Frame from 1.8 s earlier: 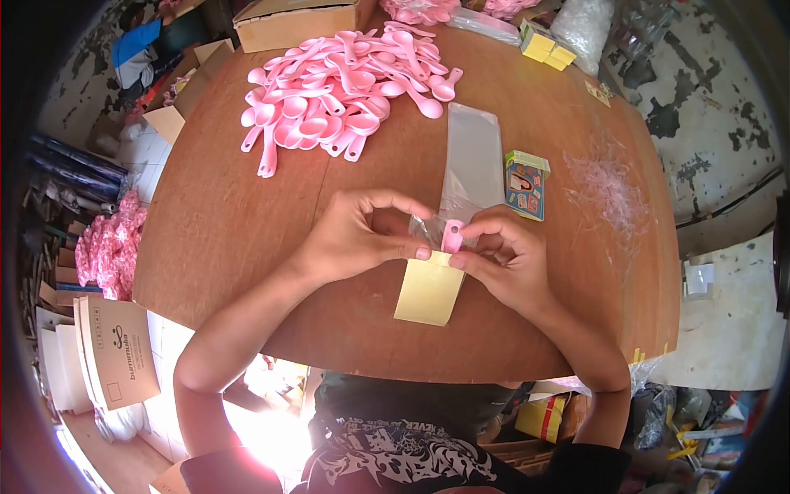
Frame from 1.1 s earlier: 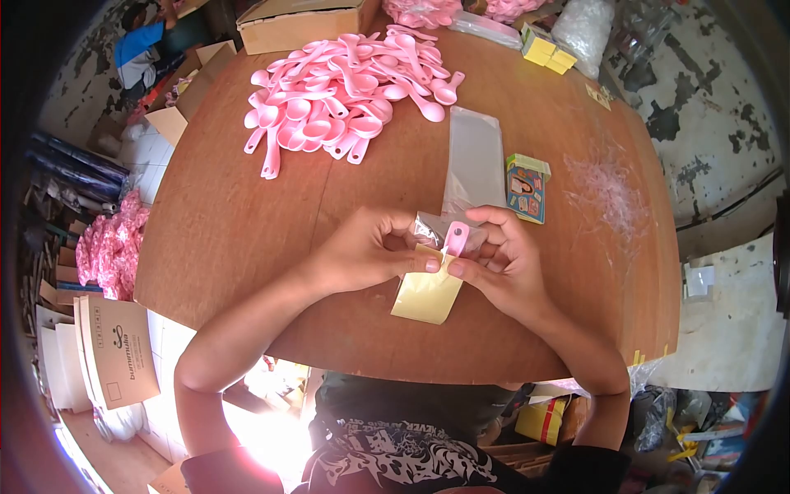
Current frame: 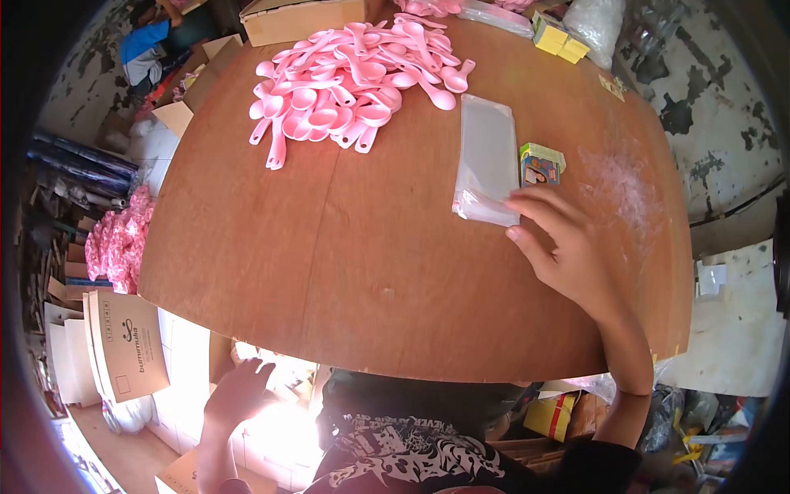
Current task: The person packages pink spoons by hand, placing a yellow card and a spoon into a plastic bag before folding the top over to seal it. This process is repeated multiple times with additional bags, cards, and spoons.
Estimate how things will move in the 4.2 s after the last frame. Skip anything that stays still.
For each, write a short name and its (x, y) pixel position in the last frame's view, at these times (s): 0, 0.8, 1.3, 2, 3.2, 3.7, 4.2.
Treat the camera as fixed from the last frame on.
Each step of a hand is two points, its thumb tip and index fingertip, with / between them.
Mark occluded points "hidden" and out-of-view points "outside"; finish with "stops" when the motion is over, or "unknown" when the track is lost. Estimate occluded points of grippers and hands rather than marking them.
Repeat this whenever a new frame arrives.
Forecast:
clear plastic bag: hidden (483, 163) (478, 160) (471, 233) (441, 221) (481, 243) (516, 264)
yellow card with printed front: hidden hidden hidden (529, 181) (540, 184) (530, 191) (522, 250)
left hand: (271, 381)/(271, 363) (453, 235)/(468, 218) (438, 238)/(454, 228) (448, 234)/(467, 214) (440, 198)/(445, 191) (471, 232)/(477, 212) (519, 246)/(520, 218)
right hand: (515, 229)/(512, 206) (505, 219)/(501, 196) (506, 219)/(500, 201) (476, 263)/(476, 251) (569, 192)/(565, 181) (587, 185)/(578, 169) (568, 223)/(563, 205)

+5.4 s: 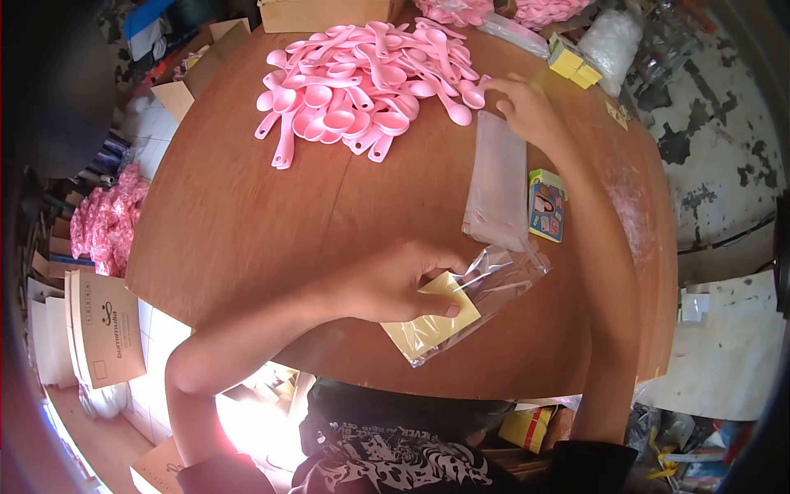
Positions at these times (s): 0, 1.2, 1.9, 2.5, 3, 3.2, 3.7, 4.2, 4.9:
clear plastic bag: (467, 300) (461, 286) (462, 294) (557, 219) (509, 293) (447, 320) (437, 347) (466, 282) (463, 280)
yellow card with printed front: (430, 319) (433, 305) (431, 316) (511, 236) (487, 325) (419, 351) (412, 374) (452, 336) (459, 313)
pink plastic spoon: (475, 94) (577, 212) (505, 259) (579, 218) (496, 277) (441, 308) (443, 296) (446, 284) (453, 263)
left hand: (454, 306)/(465, 281) (454, 290)/(462, 260) (465, 300)/(475, 252) (471, 294)/(476, 203) (470, 289)/(478, 220) (471, 279)/(490, 257) (458, 300)/(483, 274) (459, 252)/(473, 222) (460, 240)/(468, 229)
right hand: (500, 97)/(490, 85) (592, 227)/(582, 205) (533, 250)/(520, 229) (634, 186)/(619, 161) (585, 237)/(561, 216) (511, 270)/(499, 253) (495, 279)/(498, 274) (650, 199)/(638, 197) (503, 251)/(496, 241)

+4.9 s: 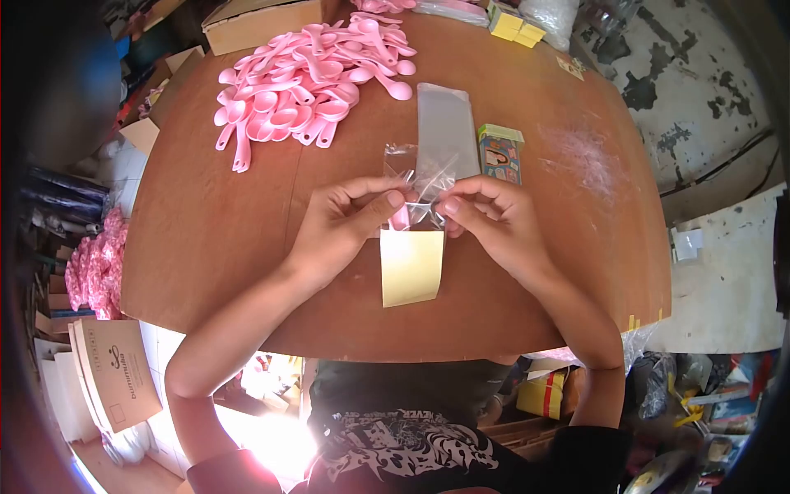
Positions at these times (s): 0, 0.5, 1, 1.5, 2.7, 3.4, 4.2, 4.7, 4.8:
clear plastic bag: (413, 235) (421, 245) (421, 249) hidden hidden hidden hidden hidden hidden
clear plastic bag: hidden hidden hidden (441, 148) (388, 168) (442, 227) (458, 233) (441, 242) (421, 255)
yellow card with printed front: (500, 158) (500, 158) (500, 158) (500, 158) (499, 161) (490, 167) (453, 237) (432, 250) (396, 268)
left hand: (399, 195)/(410, 186) (392, 196)/(413, 185) (392, 205)/(402, 211) (337, 420)/(352, 402) (402, 182)/(406, 163) (432, 224)/(434, 219) (469, 216)/(468, 198) (461, 245)/(464, 199) (419, 269)/(431, 222)
right hand: (447, 200)/(440, 193) (456, 201)/(445, 198) (457, 211)/(450, 205) (480, 219)/(476, 192) (510, 181)/(509, 157) (545, 164)/(538, 150) (492, 227)/(479, 213) (481, 229)/(461, 219) (480, 166)/(460, 168)

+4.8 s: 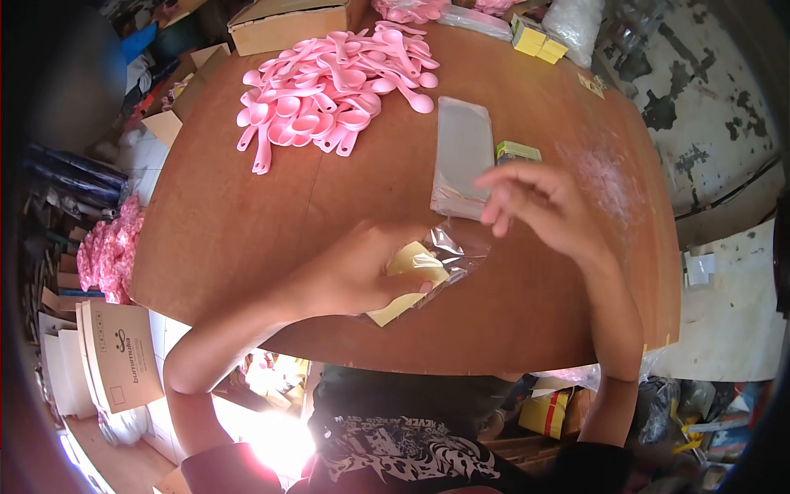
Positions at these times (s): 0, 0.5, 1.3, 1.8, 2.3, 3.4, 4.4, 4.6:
clear plastic bag: (432, 269) (408, 265) (403, 269) (420, 270) (470, 270) (440, 286) (503, 153) (483, 202)
yellow card with printed front: (406, 282) (390, 275) (389, 277) (410, 277) (444, 288) (418, 315) (502, 169) (469, 244)
pink plastic spoon: hidden (380, 65) (404, 80) (493, 217) (528, 208) (484, 240) (498, 151) (462, 215)
left hand: (429, 283)/(444, 238) (414, 275)/(432, 235) (416, 280)/(429, 242) (440, 278)/(448, 239) (464, 291)/(476, 249) (467, 283)/(477, 230) (451, 242)/(423, 152) (447, 244)/(438, 165)
right hand: (495, 185)/(476, 186) (396, 57)/(395, 53) (397, 65)/(402, 57) (501, 197)/(504, 165) (540, 194)/(573, 154) (521, 209)/(527, 191) (547, 144)/(540, 129) (543, 181)/(523, 160)

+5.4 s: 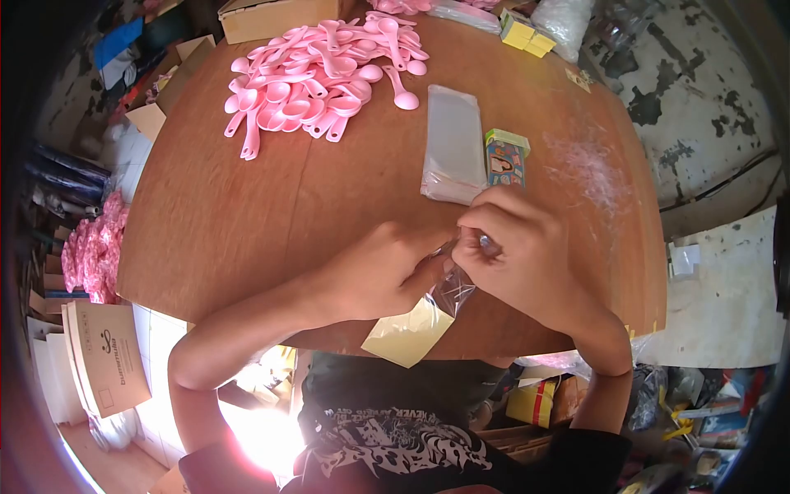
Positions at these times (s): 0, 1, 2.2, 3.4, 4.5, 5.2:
clear plastic bag: (434, 300) (447, 243) (416, 342) hidden hidden hidden
yellow card with printed front: (407, 331) (440, 277) (399, 361) hidden hidden hidden
pink plastic spoon: hidden (435, 233) (409, 316) hidden hidden hidden
clear plastic bag: hidden hidden (467, 144) (463, 142) (494, 104) (408, 181)
left hand: (438, 260)/(452, 245) (434, 202)/(439, 181) (401, 338)/(419, 311) (429, 219)/(444, 177) (446, 226)/(447, 183) (421, 152)/(419, 130)
right hand: (473, 227)/(475, 225) (471, 217)/(467, 211) (492, 243)/(487, 225) (488, 150)/(490, 151) (544, 139)/(542, 136) (518, 186)/(519, 170)

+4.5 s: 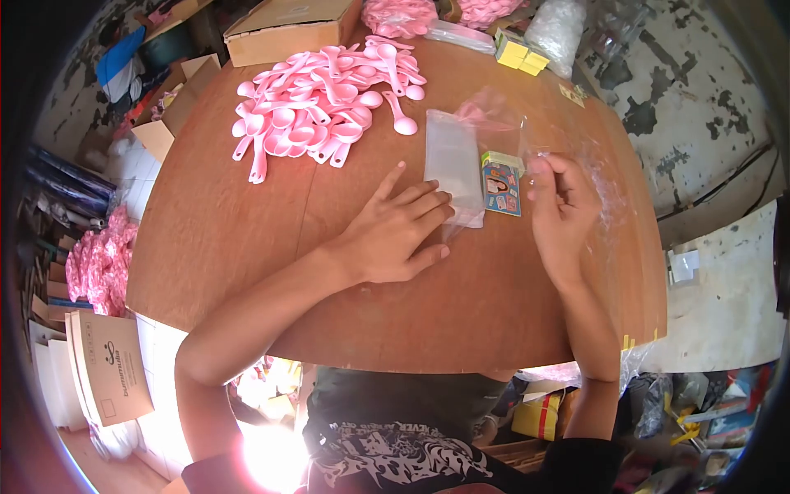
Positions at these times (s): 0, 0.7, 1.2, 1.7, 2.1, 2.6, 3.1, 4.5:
clear plastic bag: (485, 130) (406, 206) (421, 258) (421, 285) (445, 284) (451, 237) (404, 178) (346, 206)
yellow card with printed front: (501, 188) (503, 186) (496, 203) (467, 246) (452, 273) (433, 255) (387, 205) (323, 225)
left hand: (444, 246)/(444, 205) (417, 179)/(415, 158) (443, 248)/(441, 201) (460, 252)/(467, 189) (494, 237)/(518, 181) (451, 236)/(466, 193) (407, 187)/(401, 129) (347, 211)/(358, 158)
right hand: (533, 160)/(532, 158) (512, 206)/(512, 190) (547, 193)/(536, 188) (499, 231)/(498, 224) (496, 252)/(484, 241) (499, 226)/(491, 207) (515, 193)/(513, 178) (429, 120)/(424, 110)

